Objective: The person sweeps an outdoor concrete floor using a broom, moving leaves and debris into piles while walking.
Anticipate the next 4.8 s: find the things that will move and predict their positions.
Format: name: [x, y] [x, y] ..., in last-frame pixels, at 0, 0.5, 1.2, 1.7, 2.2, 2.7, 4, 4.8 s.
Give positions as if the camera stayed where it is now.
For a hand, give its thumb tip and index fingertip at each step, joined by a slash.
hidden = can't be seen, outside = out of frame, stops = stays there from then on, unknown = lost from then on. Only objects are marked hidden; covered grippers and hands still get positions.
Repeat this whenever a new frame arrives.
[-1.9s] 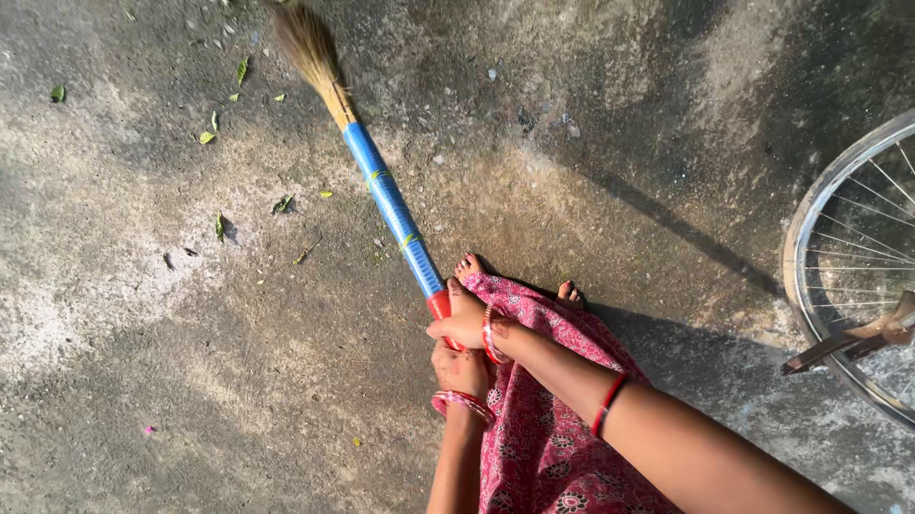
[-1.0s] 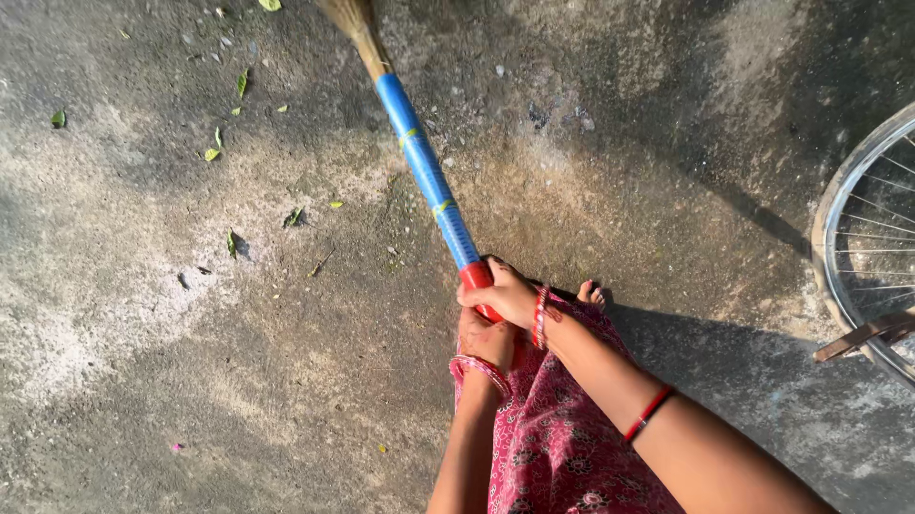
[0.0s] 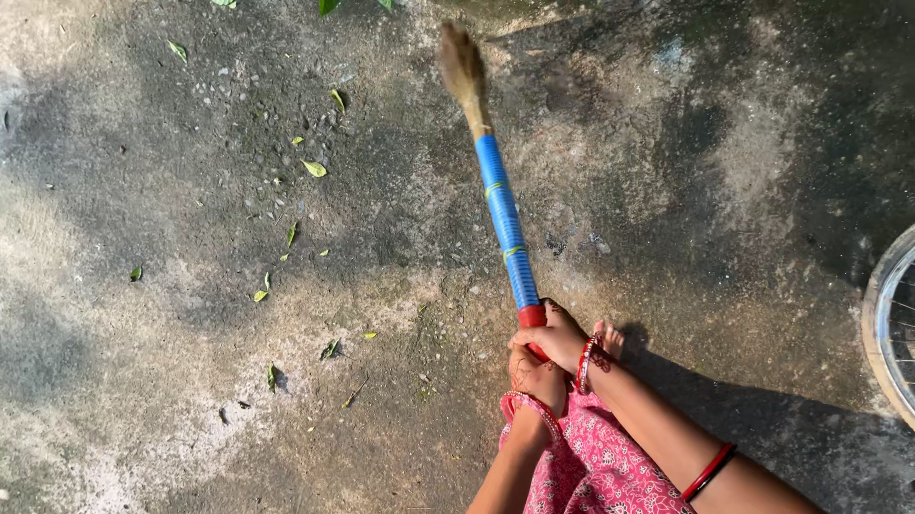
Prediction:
grass broom with blue and red handle: [495, 186] [575, 107] [580, 122] [557, 80] [411, 113] [394, 190] [415, 302] [386, 254]
left hand: [555, 352]/[540, 336] [590, 241]/[589, 239] [599, 292]/[581, 275] [568, 197]/[571, 204] [534, 216]/[515, 213] [479, 285]/[472, 280] [490, 453]/[479, 437] [480, 352]/[480, 351]
right hand: [520, 335]/[529, 318] [559, 221]/[564, 220] [564, 261]/[577, 251] [538, 181]/[542, 182] [494, 210]/[494, 194] [444, 287]/[447, 275] [450, 433]/[460, 411] [448, 355]/[452, 342]

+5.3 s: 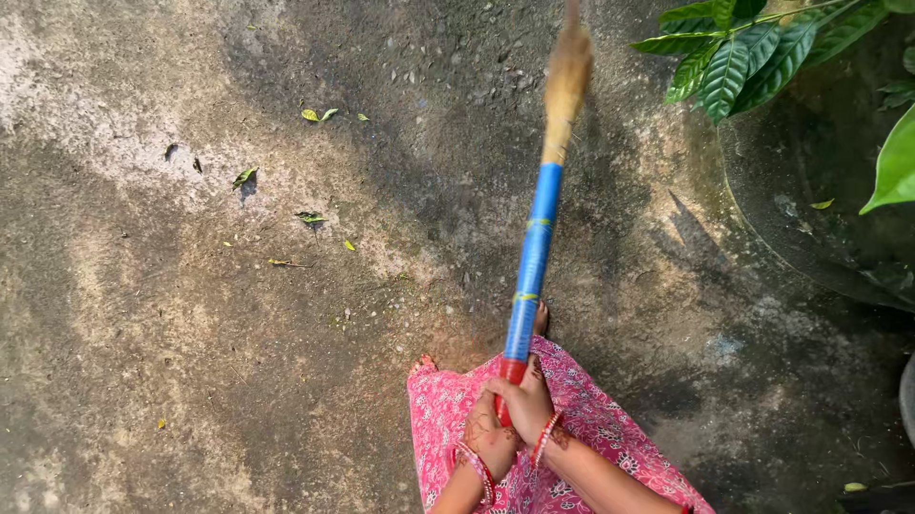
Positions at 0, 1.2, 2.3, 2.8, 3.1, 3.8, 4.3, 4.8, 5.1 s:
grass broom with blue and red handle: [540, 221] [409, 424] [443, 390] [422, 185] [386, 375] [358, 237] [369, 380] [323, 353] [372, 436]
left hand: [519, 415]/[509, 387] [492, 412]/[484, 410] [516, 362]/[520, 360] [506, 272]/[511, 272] [489, 335]/[486, 342] [479, 308]/[480, 308] [462, 368]/[467, 360] [429, 360]/[435, 352] [430, 377]/[433, 375]
right hand: [492, 378]/[508, 360] [518, 477]/[508, 443] [540, 389]/[511, 370] [515, 262]/[510, 224] [505, 375]/[480, 357] [475, 301]/[467, 275] [461, 356]/[451, 340] [463, 372]/[440, 341] [442, 400]/[426, 388]

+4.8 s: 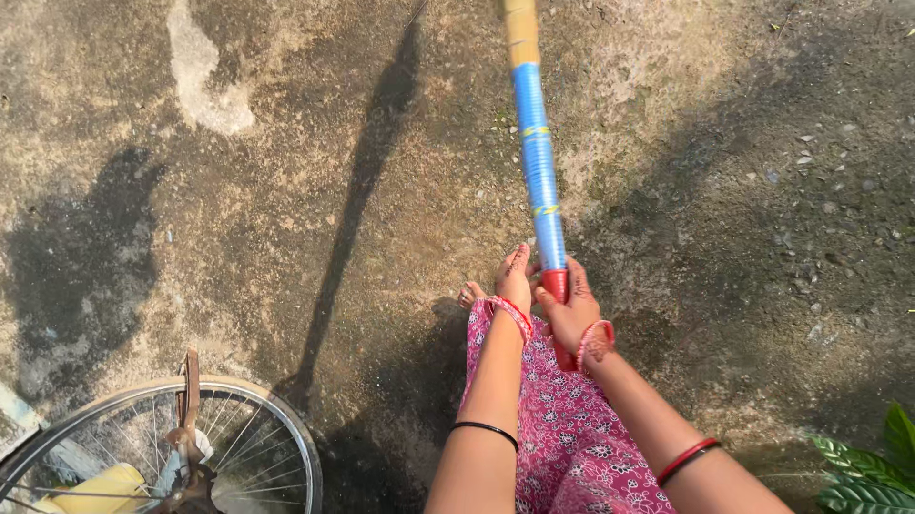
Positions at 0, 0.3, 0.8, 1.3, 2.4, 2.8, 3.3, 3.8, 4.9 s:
grass broom with blue and red handle: [535, 131] [420, 194] [584, 40] [396, 112] [426, 77] [436, 43] [355, 95] outside [203, 144]
left hand: [522, 246]/[521, 247] [487, 244]/[486, 245] [529, 173]/[524, 174] [458, 194]/[457, 196] [471, 180]/[466, 180] [425, 180]/[438, 186] [448, 162]/[437, 162] [508, 97]/[485, 84] [276, 241]/[286, 231]
right hand: [540, 294]/[562, 261] [488, 268]/[489, 246] [530, 185]/[557, 174] [446, 203]/[457, 183] [456, 176]/[468, 166] [432, 204]/[461, 172] [428, 173]/[426, 155] [466, 111]/[492, 68] [297, 266]/[301, 217]

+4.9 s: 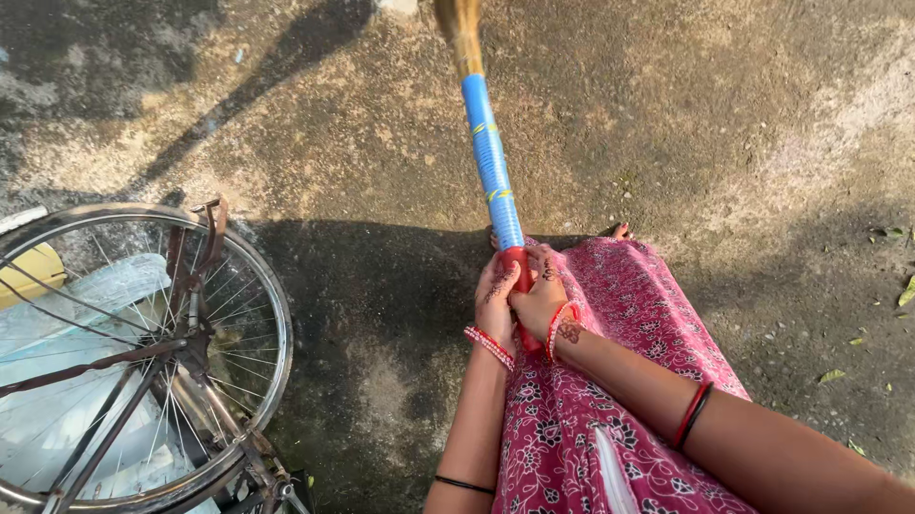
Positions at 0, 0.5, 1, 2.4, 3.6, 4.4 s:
grass broom with blue and red handle: [483, 128] [558, 146] [455, 58] [343, 60] outside outside
left hand: [514, 265]/[509, 248] [544, 234]/[540, 225] [439, 181]/[458, 192] [467, 87]/[469, 111] outside outside
right hand: [509, 287]/[529, 246] [595, 234]/[600, 234] [465, 194]/[486, 178] [449, 99]/[452, 96] outside outside

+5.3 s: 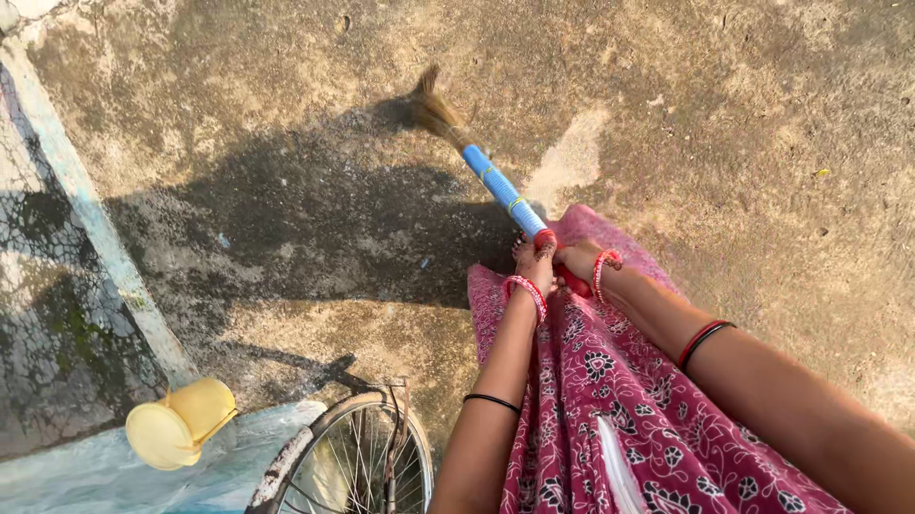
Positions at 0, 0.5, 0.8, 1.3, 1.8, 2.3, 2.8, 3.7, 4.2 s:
grass broom with blue and red handle: [486, 171] [654, 119] [482, 91] [595, 50] outside outside outside outside outside
left hand: [557, 237]/[563, 245] [554, 230]/[550, 225] [528, 180]/[532, 191] [558, 141]/[555, 152] [483, 102]/[493, 107] [471, 94]/[474, 114] [439, 75]/[444, 98] outside outside
right hand: [553, 257]/[556, 269] [606, 185]/[619, 186] [523, 196]/[526, 213] [611, 136]/[618, 142] [476, 109]/[480, 116] [492, 94]/[498, 101] [422, 65]/[433, 74] outside outside

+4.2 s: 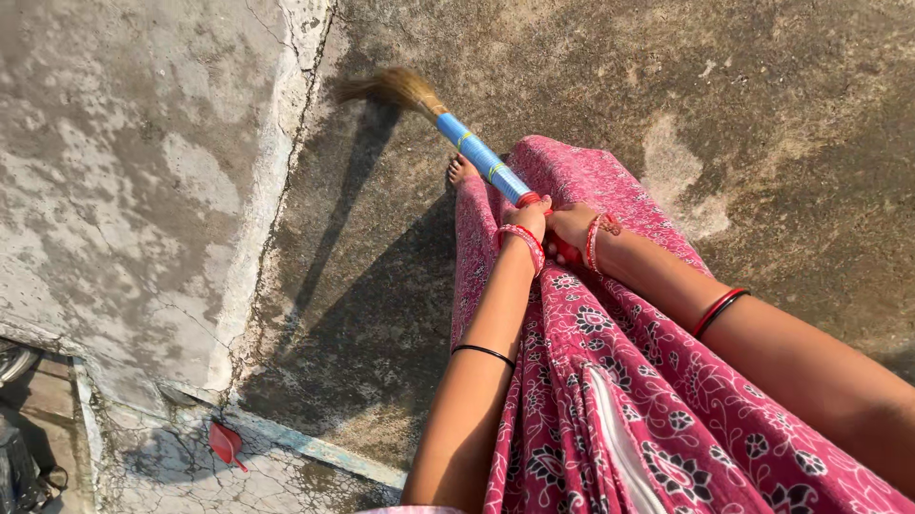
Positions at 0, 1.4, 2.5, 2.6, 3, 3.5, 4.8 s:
grass broom with blue and red handle: [462, 138] outside outside outside outside outside outside
left hand: [544, 204]/[526, 211] [582, 64]/[576, 66] outside outside outside outside outside
right hand: [539, 217]/[536, 229] [537, 82]/[539, 78] outside outside outside outside outside

